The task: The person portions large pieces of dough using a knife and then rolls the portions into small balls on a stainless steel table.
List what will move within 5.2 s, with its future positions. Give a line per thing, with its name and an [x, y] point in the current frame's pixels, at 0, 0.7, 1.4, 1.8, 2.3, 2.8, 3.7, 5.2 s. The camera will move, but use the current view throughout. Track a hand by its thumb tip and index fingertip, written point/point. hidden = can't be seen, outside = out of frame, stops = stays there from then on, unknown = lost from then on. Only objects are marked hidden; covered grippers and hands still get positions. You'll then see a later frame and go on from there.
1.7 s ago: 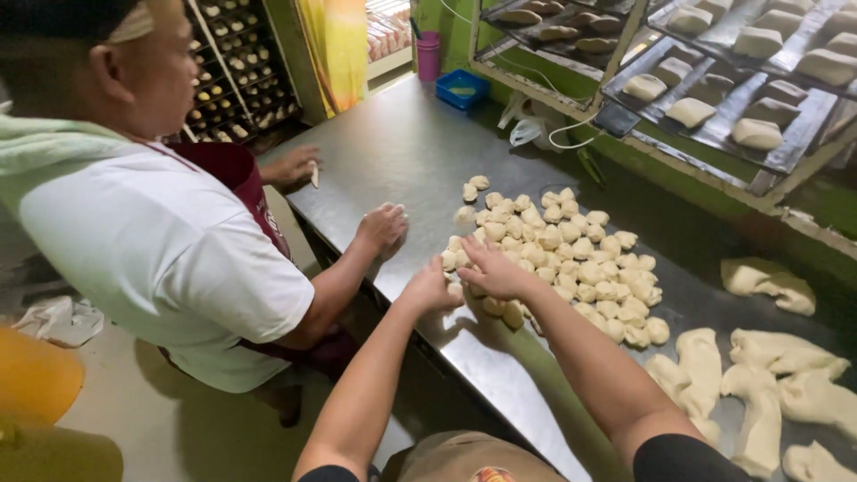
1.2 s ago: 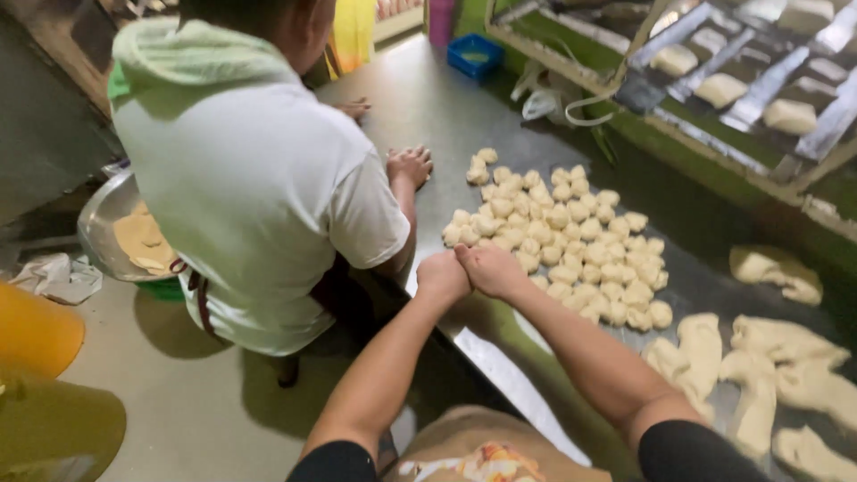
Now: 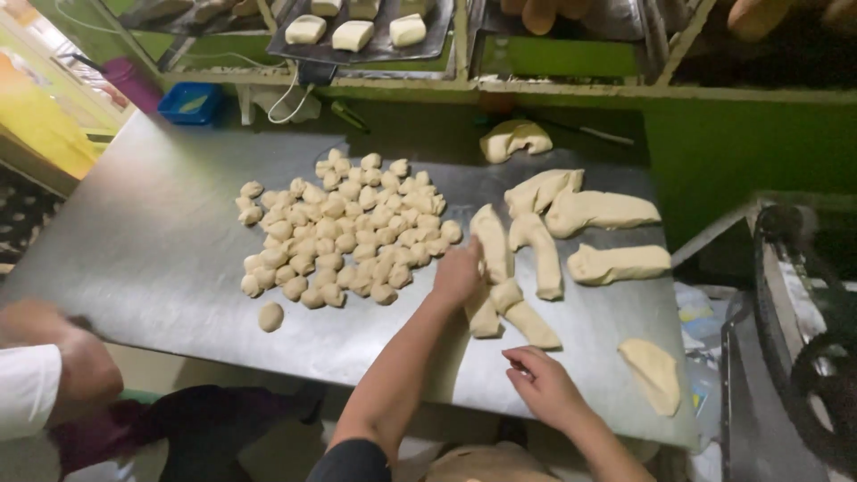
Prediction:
dough strip: [482, 311] [420, 331] [401, 355] [414, 378] [376, 362] [265, 329] [267, 365] [222, 325]
left hand: [484, 270]/[476, 233] [422, 299]/[387, 277] [417, 319]/[395, 288] [443, 379]/[442, 350] [430, 321]/[422, 291] [325, 289]/[326, 289] [310, 308]/[310, 312] [261, 327]/[236, 304]
right hand: [510, 371]/[504, 354] [426, 309]/[423, 280] [432, 318]/[450, 286] [481, 363]/[475, 349] [417, 312]/[403, 308] [277, 299]/[321, 288] [289, 299]/[285, 296] [273, 303]/[248, 266]

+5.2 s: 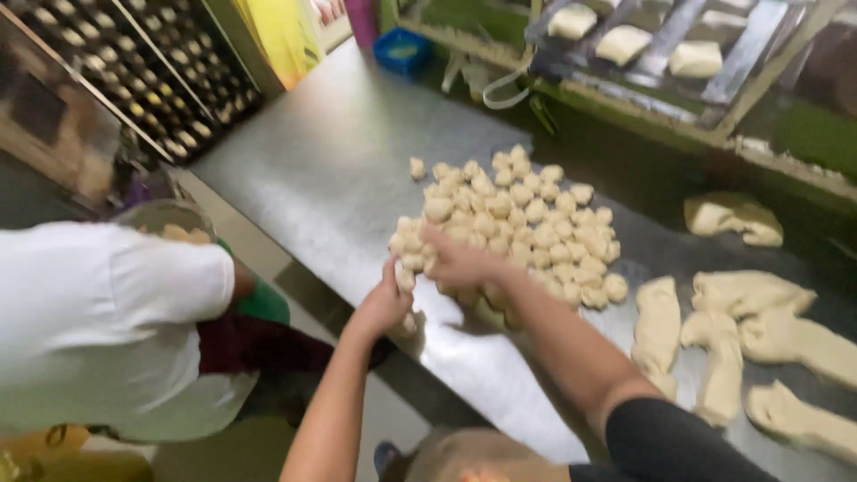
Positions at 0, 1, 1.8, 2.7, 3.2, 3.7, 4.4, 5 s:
dough strip: [406, 288] [414, 296] [393, 277] [410, 276] [406, 267] [421, 291] [579, 383] hidden
dough strip with knobbed end: [666, 414] [666, 414] [666, 414] [666, 414] [666, 414] [666, 414] [666, 414] [526, 392]
left hand: [411, 293]/[395, 259] [420, 314]/[410, 263] [418, 265]/[388, 250] [425, 247]/[400, 250] [425, 290]/[415, 282] [431, 291]/[415, 285] [600, 396]/[620, 370] [491, 409]/[499, 395]
right hand: [432, 277]/[421, 231] [430, 275]/[429, 273] [410, 261]/[415, 246] [423, 259]/[422, 233] [406, 255]/[412, 273] [415, 256]/[415, 255] [697, 442]/[698, 446] [542, 426]/[560, 394]

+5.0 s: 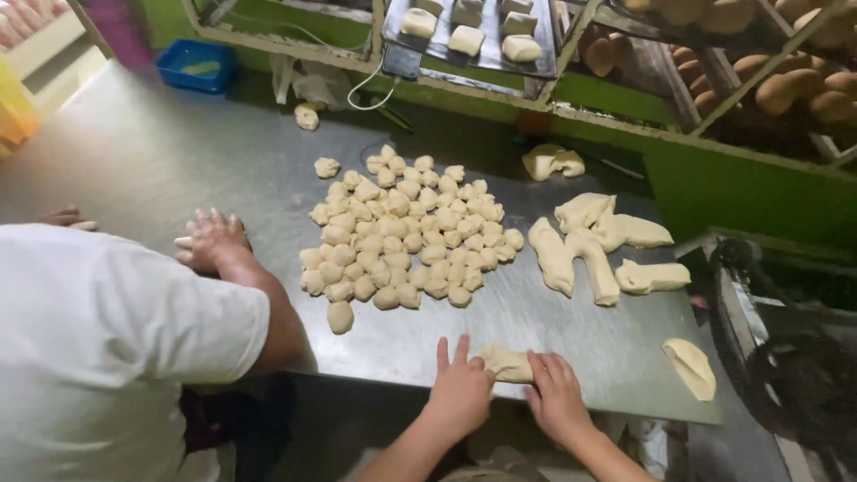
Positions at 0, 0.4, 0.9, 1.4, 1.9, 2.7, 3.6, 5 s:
dough strip with knobbed end: [506, 364] [510, 321] [495, 334] [523, 349] [528, 352] [406, 346] [433, 336] [416, 323]
left hand: [492, 395]/[489, 380] [512, 284]/[508, 288] [486, 296]/[469, 268] [524, 345]/[504, 314] [580, 342]/[531, 289] [398, 308]/[386, 308] [421, 301]/[407, 305] [411, 300]/[400, 304]
right hand: [525, 386]/[529, 352] [514, 291]/[522, 267] [495, 316]/[509, 284] [547, 355]/[543, 330] [563, 331]/[549, 331] [432, 322]/[417, 324] [411, 283]/[426, 289] [444, 332]/[463, 333]

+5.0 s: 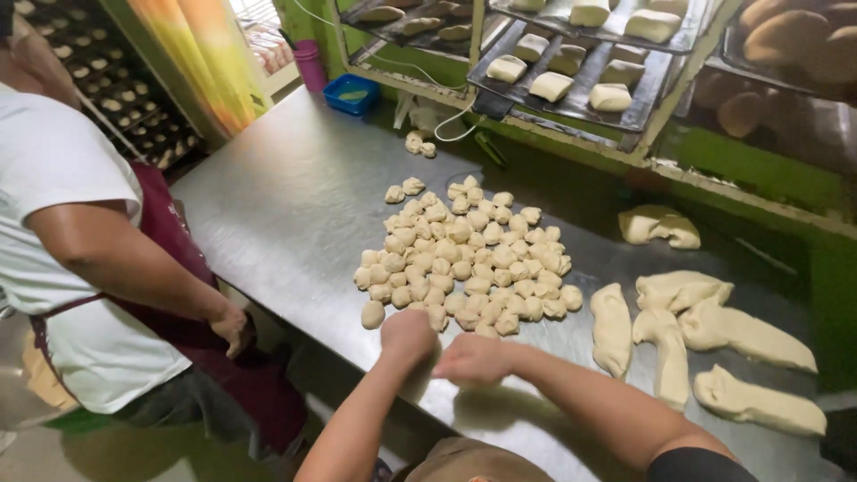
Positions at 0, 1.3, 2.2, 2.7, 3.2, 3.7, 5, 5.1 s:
dough strip with knobbed end: [426, 356] [403, 323] [425, 327] [397, 295] [384, 318] [404, 330] hidden hidden
thick dough strip: [611, 329] [611, 329] [611, 329] [611, 329] [611, 329] [611, 329] [524, 423] [508, 423]
left hand: [429, 333]/[423, 334] [423, 313]/[404, 326] [429, 340]/[425, 337] [405, 291]/[397, 301] [400, 325]/[376, 286] [405, 326]/[404, 336] [483, 385]/[482, 388] [495, 409]/[500, 384]
right hand: [433, 372]/[455, 381] [465, 270]/[466, 258] [426, 314]/[419, 309] [381, 397]/[371, 403] [389, 314]/[379, 305] [394, 320]/[414, 346] [490, 406]/[499, 358] [506, 395]/[518, 367]

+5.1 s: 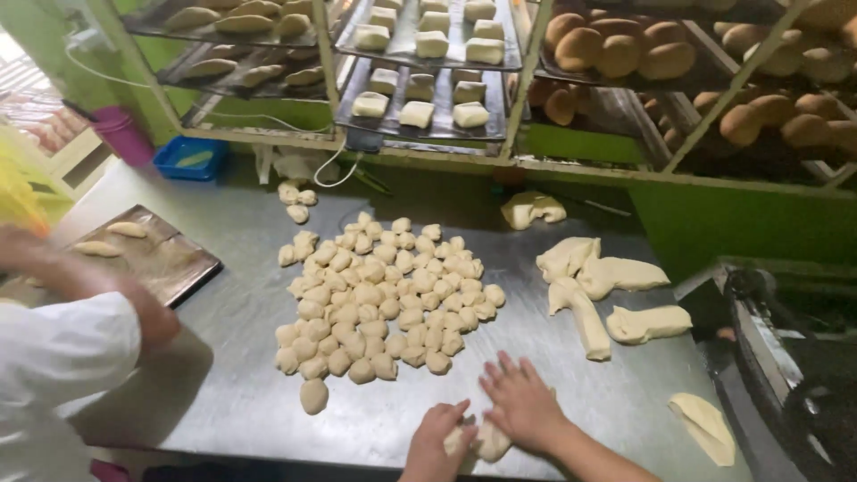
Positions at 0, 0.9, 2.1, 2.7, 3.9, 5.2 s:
thick dough strip: [490, 435] [496, 380] [558, 388] [412, 401] [361, 406] [321, 406]
left hand: [475, 428]/[470, 402] [484, 362]/[459, 334] [560, 387]/[537, 358] [404, 375]/[391, 382] [345, 376]/[342, 384] [349, 381]/[299, 350]
right hand: [478, 409]/[476, 377] [479, 363]/[469, 328] [546, 370]/[531, 363] [417, 378]/[426, 387] [361, 383]/[383, 389] [310, 342]/[308, 315]

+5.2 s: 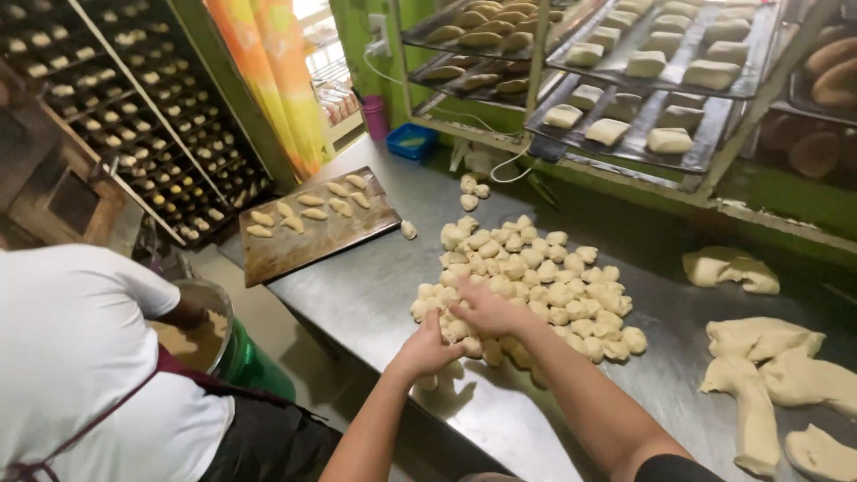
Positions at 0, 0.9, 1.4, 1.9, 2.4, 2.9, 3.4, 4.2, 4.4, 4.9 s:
thick dough strip: [438, 359] [426, 344] [415, 354] [436, 342] [389, 347] [414, 342] [425, 345] [391, 375] [400, 438] outside
left hand: [467, 355]/[438, 312] [441, 359]/[421, 334] [449, 347]/[441, 350] [465, 352]/[429, 304] [406, 345]/[397, 337] [414, 351]/[411, 344] [434, 352]/[403, 325] [396, 371]/[381, 374] [412, 441]/[395, 442] outside
right hand: [448, 306]/[454, 286] [441, 336]/[432, 303] [419, 316]/[440, 338] [439, 339]/[429, 335] [407, 407]/[435, 418] [416, 337]/[403, 322] [426, 322]/[429, 284] [414, 364]/[409, 330] [481, 405]/[467, 379] outside

